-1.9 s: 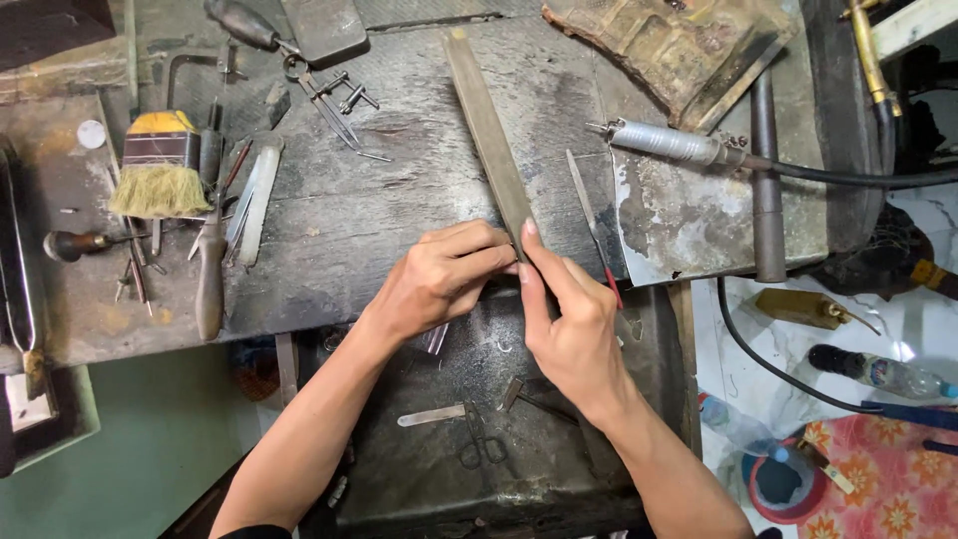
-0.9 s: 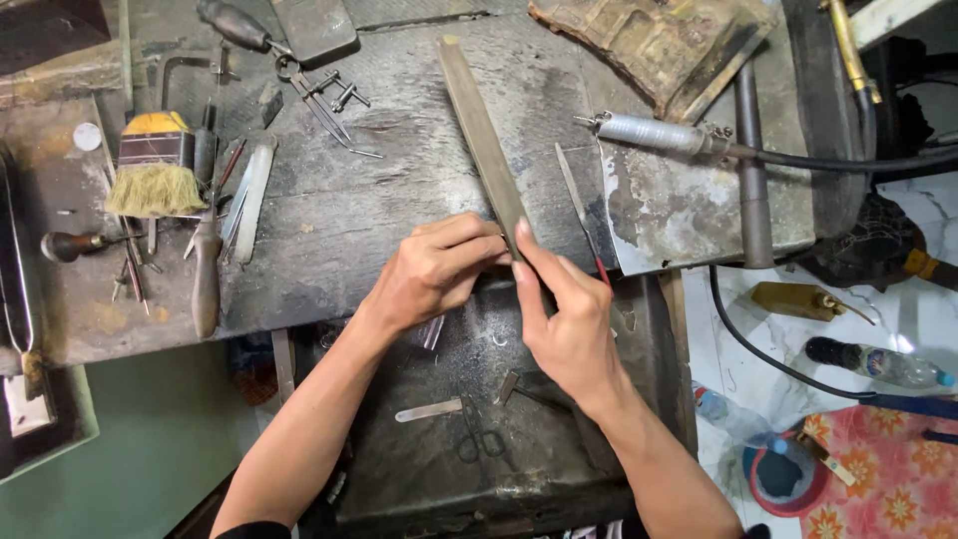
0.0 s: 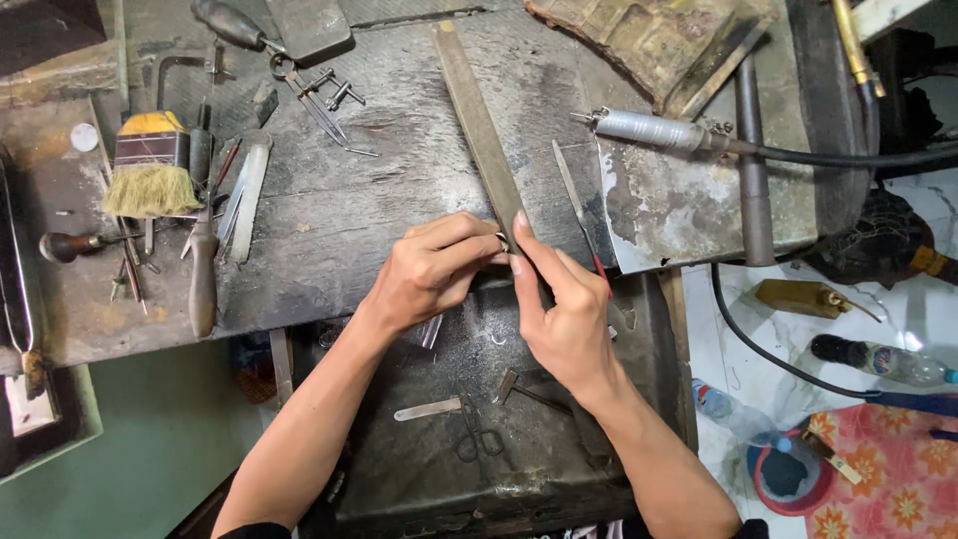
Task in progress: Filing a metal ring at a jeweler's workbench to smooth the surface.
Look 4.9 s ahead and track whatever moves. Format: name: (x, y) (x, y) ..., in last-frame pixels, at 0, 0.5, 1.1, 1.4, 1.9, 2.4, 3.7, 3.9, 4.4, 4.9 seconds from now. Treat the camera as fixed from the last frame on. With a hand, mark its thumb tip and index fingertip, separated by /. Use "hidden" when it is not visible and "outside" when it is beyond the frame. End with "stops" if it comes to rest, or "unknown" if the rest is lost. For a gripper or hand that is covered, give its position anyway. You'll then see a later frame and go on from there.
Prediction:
large flat metal file: (495, 171) (545, 355) (552, 295) (538, 318) (540, 252) (517, 236) (551, 304) (545, 363) (495, 193) (546, 361)
right hand: (523, 263)/(513, 231) (555, 433)/(559, 398) (556, 381)/(563, 343) (543, 394)/(550, 357) (544, 342)/(544, 307) (523, 331)/(527, 290) (551, 393)/(559, 355) (549, 444)/(556, 408) (524, 289)/(524, 246) (559, 442)/(566, 409)

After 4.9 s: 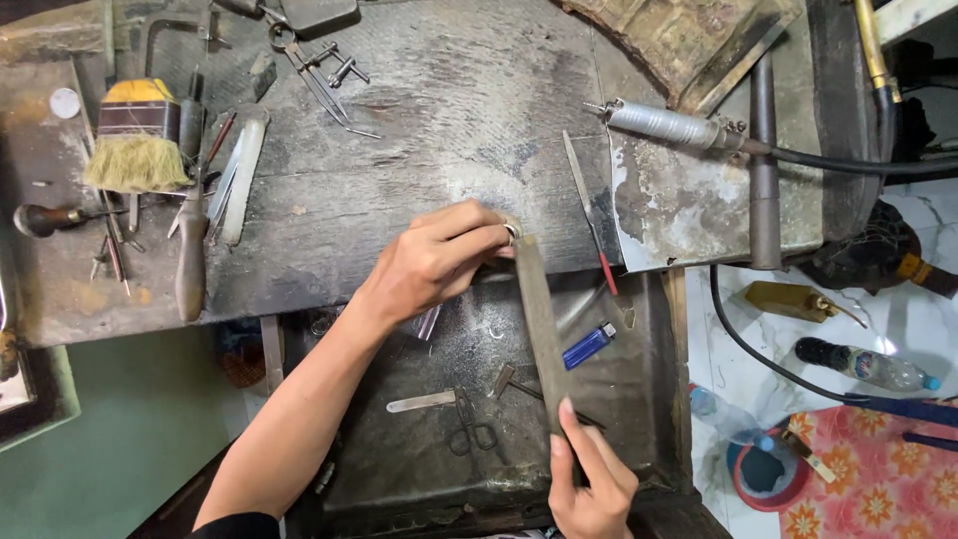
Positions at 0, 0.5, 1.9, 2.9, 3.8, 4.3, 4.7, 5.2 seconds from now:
large flat metal file: (548, 356) (505, 175) (553, 358) (549, 328) (547, 339) (523, 205) (552, 350) (522, 198)
right hand: (558, 438)/(567, 405) (528, 273)/(522, 242) (561, 440)/(566, 407) (556, 408)/(563, 371) (555, 422)/(563, 389) (556, 299)/(546, 269) (563, 432)/(570, 398) (544, 302)/(547, 261)

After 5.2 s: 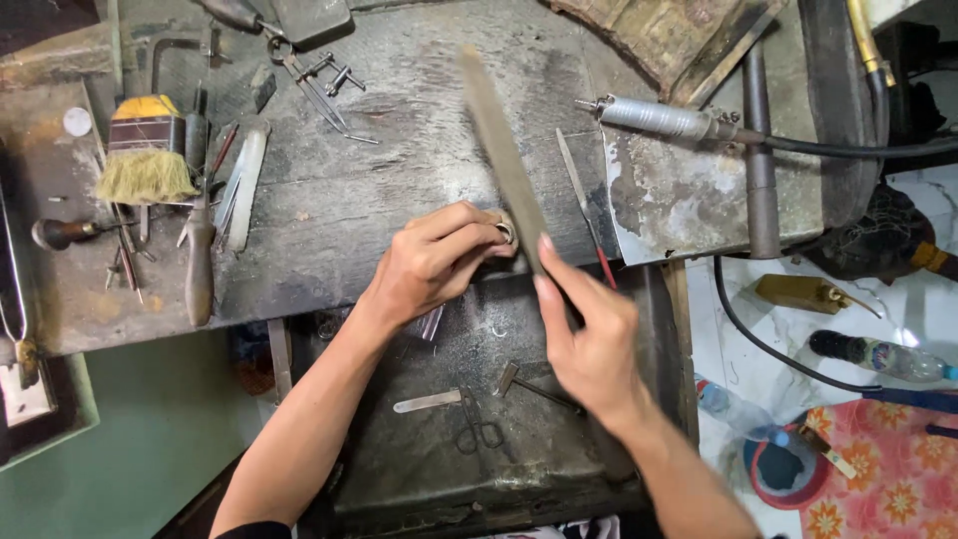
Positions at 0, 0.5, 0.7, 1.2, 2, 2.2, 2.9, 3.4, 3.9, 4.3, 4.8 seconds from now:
large flat metal file: (516, 190) (534, 282) (500, 177) (544, 341) (545, 320) (537, 303) (543, 341) (489, 178) (539, 335) (499, 196) (542, 326)
right hand: (542, 291)/(544, 250) (537, 363)/(543, 327) (530, 273)/(520, 241) (551, 421)/(558, 388) (548, 406)/(558, 373) (537, 384)/(544, 353) (549, 421)/(558, 388) (526, 275)/(523, 232) (545, 413)/(553, 380) (541, 284)/(531, 254) (551, 406)/(557, 372)

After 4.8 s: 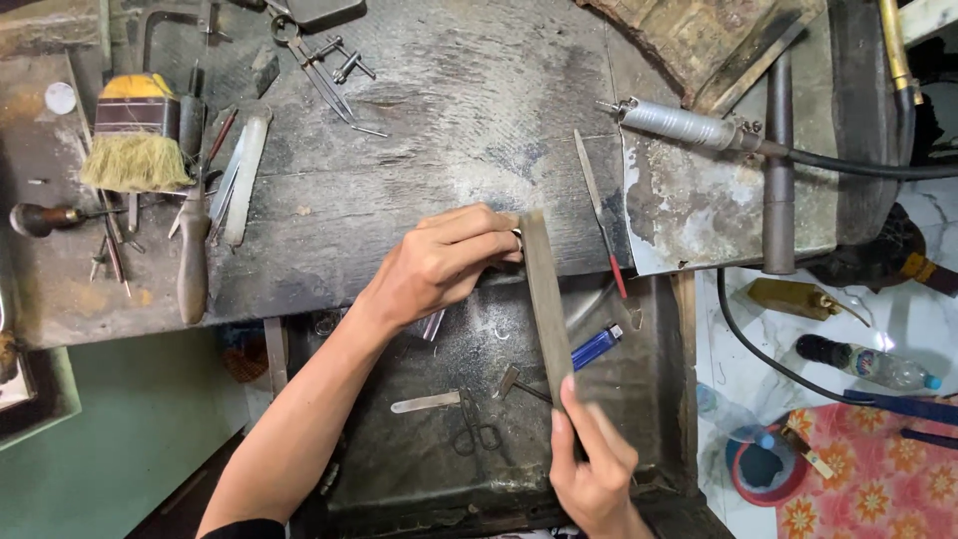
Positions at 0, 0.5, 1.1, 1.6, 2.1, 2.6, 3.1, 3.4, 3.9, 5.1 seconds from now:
large flat metal file: (552, 332) (562, 258) (536, 232) (567, 355) (558, 234) (570, 330) stops
silver metal ring: (516, 238) (520, 242) (517, 242) (519, 242) (520, 241) (511, 264) (504, 283) stops
left hand: (501, 259)/(512, 245) (500, 261)/(513, 250) (502, 262)/(514, 250) (505, 259)/(513, 247) (505, 259)/(516, 248) (508, 282)/(504, 235) (501, 291)/(494, 259) stops
right hand: (557, 413)/(565, 380) (564, 354)/(575, 318) (561, 333)/(561, 288) (582, 439)/(587, 403) (570, 336)/(579, 294) (568, 365)/(603, 325) (507, 287)/(513, 269) (512, 285)/(520, 270) (510, 287)/(514, 282) (513, 284)/(514, 282)

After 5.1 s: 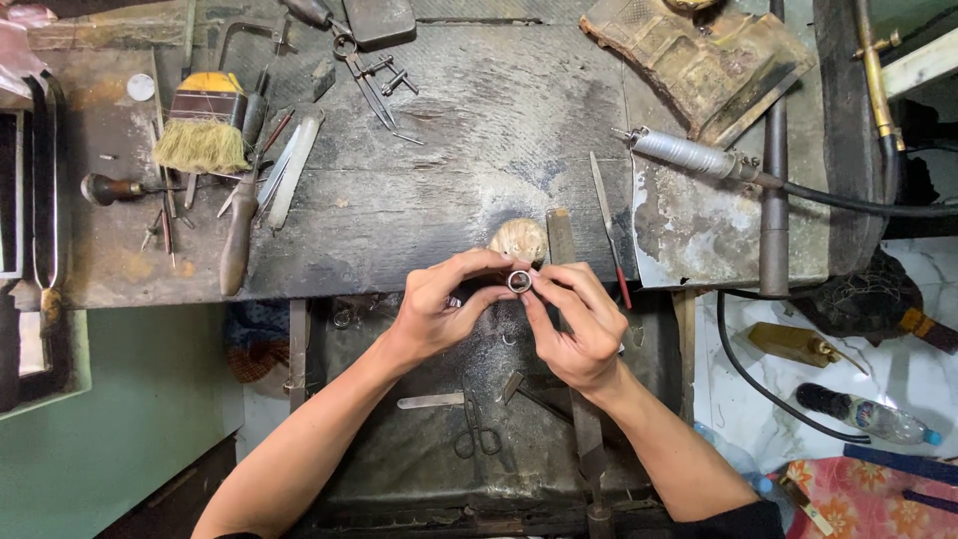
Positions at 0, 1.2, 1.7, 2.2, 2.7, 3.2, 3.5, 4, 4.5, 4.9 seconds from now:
left hand: (517, 289)/(513, 260) (517, 295)/(521, 276) (518, 297)/(517, 277) (518, 302)/(515, 281) (519, 304)/(515, 282) (510, 291)/(519, 286) (507, 285)/(520, 281) (509, 285)/(521, 277) (522, 303)/(521, 277) (507, 285)/(517, 266)

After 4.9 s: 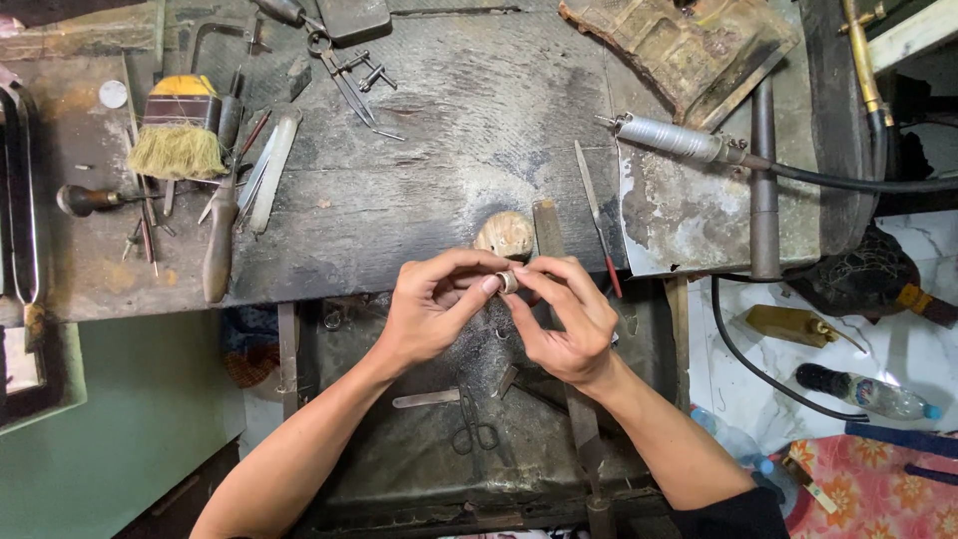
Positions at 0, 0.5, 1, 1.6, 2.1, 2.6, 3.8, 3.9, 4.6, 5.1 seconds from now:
large flat metal file: (563, 317) (563, 317) (563, 317) (563, 323) (560, 332) (542, 343) (544, 346) (541, 350) (525, 168) (558, 345)
silver metal ring: (506, 281) (507, 280) (511, 279) (523, 232) stops
left hand: (494, 278)/(504, 259) (498, 280)/(507, 269) (507, 284)/(510, 271) (521, 252)/(518, 236) (521, 250)/(522, 239) (514, 249)/(524, 238) (513, 243)/(523, 235) (511, 242)/(521, 234) (512, 231)/(519, 243) (518, 249)/(523, 236)
right hand: (508, 285)/(515, 271) (510, 283)/(517, 269) (524, 285)/(528, 268) (552, 408)/(589, 359) (574, 426)/(575, 384) (555, 440)/(560, 403) (558, 444)/(563, 406) (552, 448)/(555, 413) (533, 262)/(534, 228) (567, 439)/(574, 403)

